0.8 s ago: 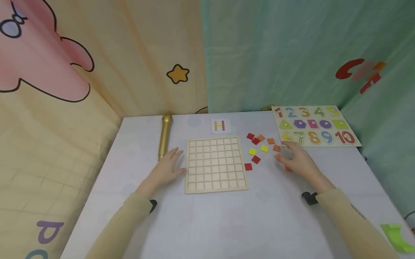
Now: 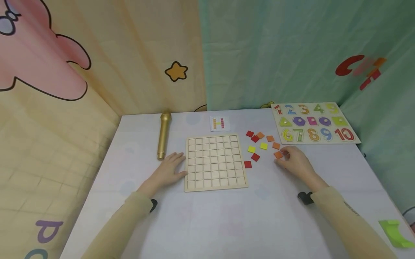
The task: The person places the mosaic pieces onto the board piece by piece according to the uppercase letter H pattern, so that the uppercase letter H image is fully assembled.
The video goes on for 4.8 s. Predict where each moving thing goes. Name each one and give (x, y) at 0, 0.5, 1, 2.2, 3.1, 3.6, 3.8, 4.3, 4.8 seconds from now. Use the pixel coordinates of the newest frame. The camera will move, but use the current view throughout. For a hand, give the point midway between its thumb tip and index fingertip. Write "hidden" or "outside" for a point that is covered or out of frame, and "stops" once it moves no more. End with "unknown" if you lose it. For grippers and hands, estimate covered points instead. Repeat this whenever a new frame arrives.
orange square tile: (279, 155) (278, 155) (278, 154) (233, 143) (201, 146) stops
right hand: (278, 157) (278, 158) (279, 158) (233, 145) (202, 147) (202, 148) (201, 148) (202, 146) (237, 140)

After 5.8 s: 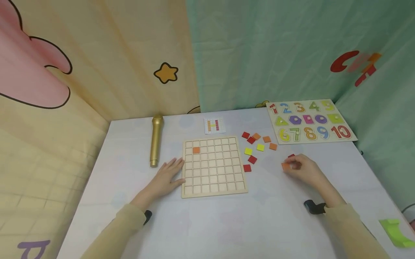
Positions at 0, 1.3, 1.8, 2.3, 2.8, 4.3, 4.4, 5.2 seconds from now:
orange square tile: (286, 166) (284, 167) (263, 158) (224, 151) (200, 152) (196, 156) stops
right hand: (284, 167) (284, 170) (264, 161) (223, 154) (199, 154) (201, 155) (209, 152) (272, 139)

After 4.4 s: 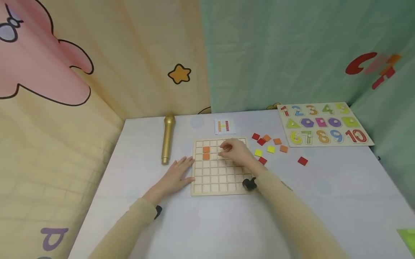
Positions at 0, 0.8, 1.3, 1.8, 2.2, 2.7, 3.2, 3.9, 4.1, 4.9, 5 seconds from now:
orange square tile: (283, 149) (283, 149) (283, 148) (283, 149) (280, 147) (256, 144) (222, 153) (207, 161) stops
right hand: (218, 151) (283, 141) (282, 147) (282, 149) (279, 147) (254, 145) (219, 154) (203, 165) stops

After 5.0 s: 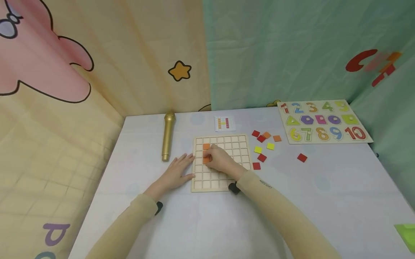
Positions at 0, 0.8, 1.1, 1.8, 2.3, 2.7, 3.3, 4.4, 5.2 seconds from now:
orange square tile: (277, 138) (277, 138) (277, 138) (277, 138) (277, 139) (275, 139) (262, 136) (207, 165) (206, 167)
right hand: (203, 162) (222, 145) (248, 133) (274, 135) (274, 138) (273, 140) (259, 137) (203, 167) (203, 169)

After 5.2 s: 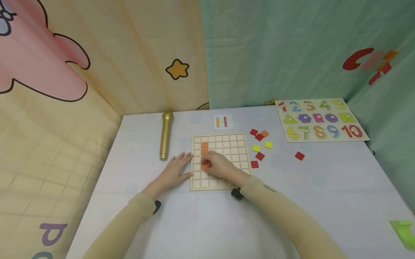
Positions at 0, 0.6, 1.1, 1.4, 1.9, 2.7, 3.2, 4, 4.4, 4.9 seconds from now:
orange square tile: (265, 133) (264, 133) (264, 133) (264, 134) (265, 134) (252, 137) (222, 159) (205, 174) stops
right hand: (202, 168) (243, 131) (263, 133) (264, 135) (263, 135) (249, 139) (220, 162) (203, 176) stops

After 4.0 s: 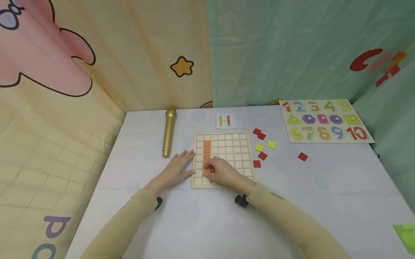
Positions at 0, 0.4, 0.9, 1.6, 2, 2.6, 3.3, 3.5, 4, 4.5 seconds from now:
yellow square tile: (271, 145) (271, 145) (271, 145) (271, 145) (271, 145) (271, 144) (272, 145) (270, 144) (242, 146) (217, 153)
right hand: (205, 174) (205, 174) (206, 171) (256, 140) (268, 139) (270, 145) (271, 146) (269, 146) (241, 148) (216, 156)

